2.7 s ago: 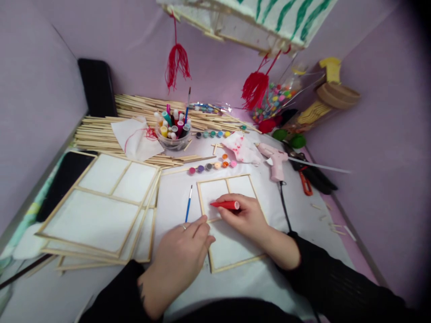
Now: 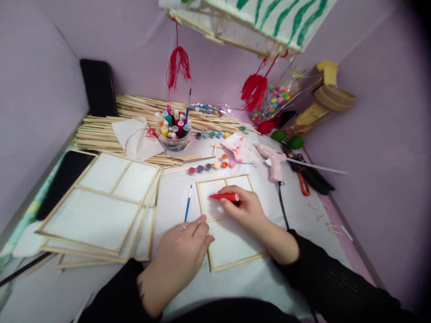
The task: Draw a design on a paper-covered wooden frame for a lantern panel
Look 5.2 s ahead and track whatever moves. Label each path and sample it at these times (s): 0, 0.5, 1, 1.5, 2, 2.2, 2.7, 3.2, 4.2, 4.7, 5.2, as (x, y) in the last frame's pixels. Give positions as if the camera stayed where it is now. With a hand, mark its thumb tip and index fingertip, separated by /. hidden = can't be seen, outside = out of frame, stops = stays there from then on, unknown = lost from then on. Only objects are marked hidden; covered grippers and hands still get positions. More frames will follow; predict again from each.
red marker: (226, 196) (226, 194) (230, 193) (231, 193) (232, 193) (234, 193) (238, 194) (239, 197) (233, 201) stops
right hand: (223, 200)/(219, 196) (224, 197)/(219, 193) (226, 196)/(222, 192) (228, 196)/(224, 192) (230, 195)/(226, 191) (231, 195)/(227, 192) (233, 196)/(230, 193) (235, 198)/(232, 197) (230, 205)/(226, 203) stops

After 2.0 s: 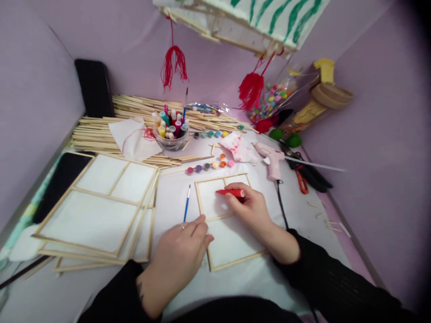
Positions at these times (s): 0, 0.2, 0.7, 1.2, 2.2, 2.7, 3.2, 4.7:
right hand: (229, 195)/(225, 191) (229, 195)/(225, 191) (232, 196)/(229, 193) (234, 198)/(231, 196) (229, 205)/(225, 203) (229, 204)/(225, 202) (231, 203)/(227, 201) (221, 195)/(218, 191)

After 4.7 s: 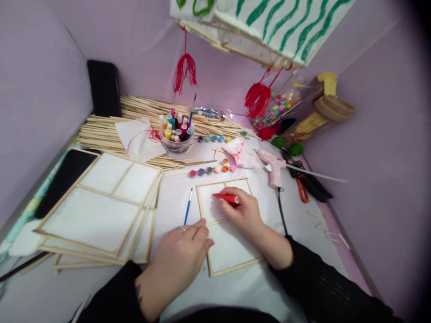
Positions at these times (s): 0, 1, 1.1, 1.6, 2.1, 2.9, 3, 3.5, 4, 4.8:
red marker: (227, 197) (227, 205) (223, 206) (220, 206) (222, 205) (230, 200) (240, 199) (232, 212) (232, 211) (240, 201)
right hand: (222, 199)/(220, 195) (223, 206)/(219, 203) (219, 209)/(215, 205) (216, 209)/(212, 205) (217, 208)/(214, 204) (226, 203)/(224, 201) (232, 203)/(231, 201) (227, 214)/(225, 211) (227, 213)/(225, 210) (234, 203)/(233, 201)

